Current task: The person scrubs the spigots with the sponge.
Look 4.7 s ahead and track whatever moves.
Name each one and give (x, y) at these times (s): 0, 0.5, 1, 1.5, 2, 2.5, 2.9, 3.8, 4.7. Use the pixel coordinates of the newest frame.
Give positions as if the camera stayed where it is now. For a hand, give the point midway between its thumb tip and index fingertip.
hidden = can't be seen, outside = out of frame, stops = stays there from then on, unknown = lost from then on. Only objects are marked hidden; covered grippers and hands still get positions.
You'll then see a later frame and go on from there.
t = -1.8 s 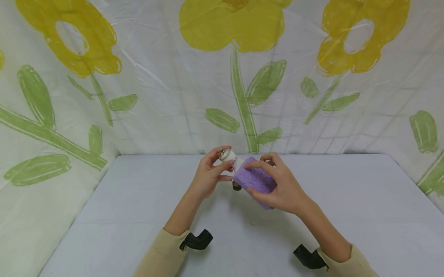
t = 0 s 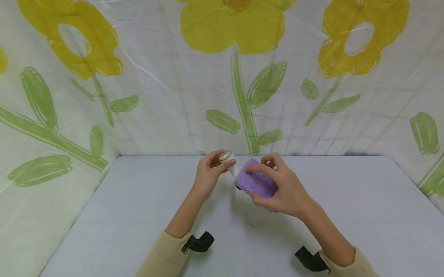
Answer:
purple sponge: (256, 183) (259, 179) (268, 173) (267, 175) (269, 174) (272, 172) (271, 169) (260, 171) (251, 177)
right hand: (246, 184) (249, 180) (260, 166) (260, 164) (262, 163) (263, 163) (261, 164) (252, 171) (244, 177)

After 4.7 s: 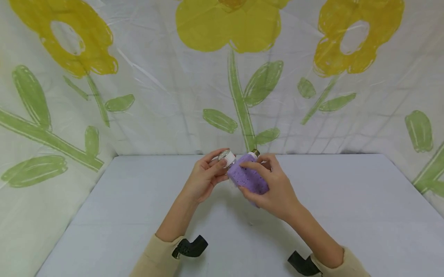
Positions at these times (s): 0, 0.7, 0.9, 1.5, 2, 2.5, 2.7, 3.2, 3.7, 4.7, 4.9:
purple sponge: (248, 176) (249, 176) (248, 176) (254, 175) (253, 177) (254, 176) (253, 176) (254, 175) (255, 175) (259, 175) (261, 177)

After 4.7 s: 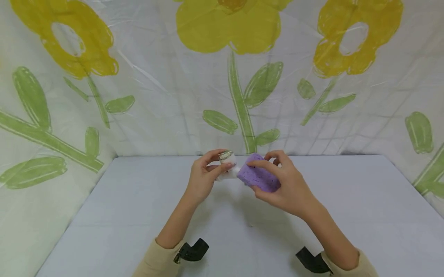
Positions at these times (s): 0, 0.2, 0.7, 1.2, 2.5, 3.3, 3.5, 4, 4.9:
white plastic spigot: (231, 168) (232, 168) (233, 170) (232, 168) (234, 164) (235, 163) (235, 163) (238, 164) (234, 160)
purple sponge: (259, 175) (261, 178) (262, 182) (262, 179) (256, 167) (256, 169) (255, 169) (262, 165) (249, 178)
right hand: (249, 178) (250, 178) (251, 174) (253, 169) (257, 165) (256, 167) (256, 167) (263, 161) (248, 170)

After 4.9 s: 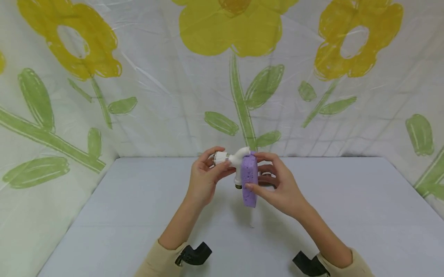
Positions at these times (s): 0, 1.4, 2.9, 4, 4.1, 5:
white plastic spigot: (236, 161) (239, 162) (234, 158) (236, 171) (237, 172) (246, 177)
purple sponge: (250, 179) (254, 180) (251, 182) (255, 187) (255, 187) (260, 172)
left hand: (225, 157) (226, 159) (220, 155) (226, 158) (227, 159) (239, 165)
right hand: (250, 172) (253, 167) (253, 170) (249, 171) (249, 170) (259, 160)

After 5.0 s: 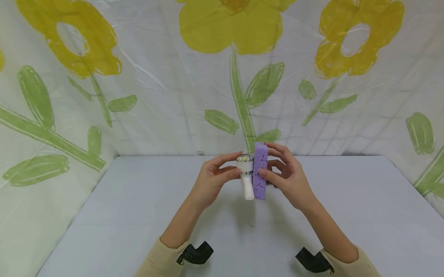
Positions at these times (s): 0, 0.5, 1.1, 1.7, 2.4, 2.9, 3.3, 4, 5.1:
white plastic spigot: (246, 175) (244, 174) (246, 174) (244, 174) (244, 172) (245, 171) (245, 169) (246, 172) (239, 167)
purple sponge: (260, 170) (257, 170) (261, 163) (260, 162) (262, 160) (266, 157) (268, 156) stops
right hand: (259, 158) (255, 159) (261, 156) (260, 157) (263, 156) (267, 153) (270, 152) (272, 150) (272, 154)

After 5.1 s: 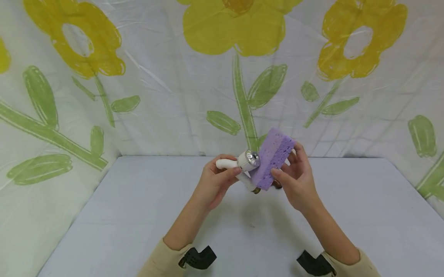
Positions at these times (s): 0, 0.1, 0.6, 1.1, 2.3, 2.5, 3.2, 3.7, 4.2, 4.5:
white plastic spigot: (241, 168) (241, 168) (236, 165) (241, 172) (240, 180) (240, 181) (240, 185) (236, 181) stops
purple sponge: (272, 158) (271, 160) (268, 165) (269, 169) (274, 183) (277, 188) (279, 193) (274, 182) stops
left hand: (236, 165) (234, 165) (227, 156) (229, 161) (230, 171) (233, 174) (238, 178) (236, 173) (232, 170) (231, 170)
right hand: (274, 155) (274, 155) (271, 158) (273, 159) (266, 168) (264, 174) (264, 182) (262, 179) (262, 183) (262, 185)

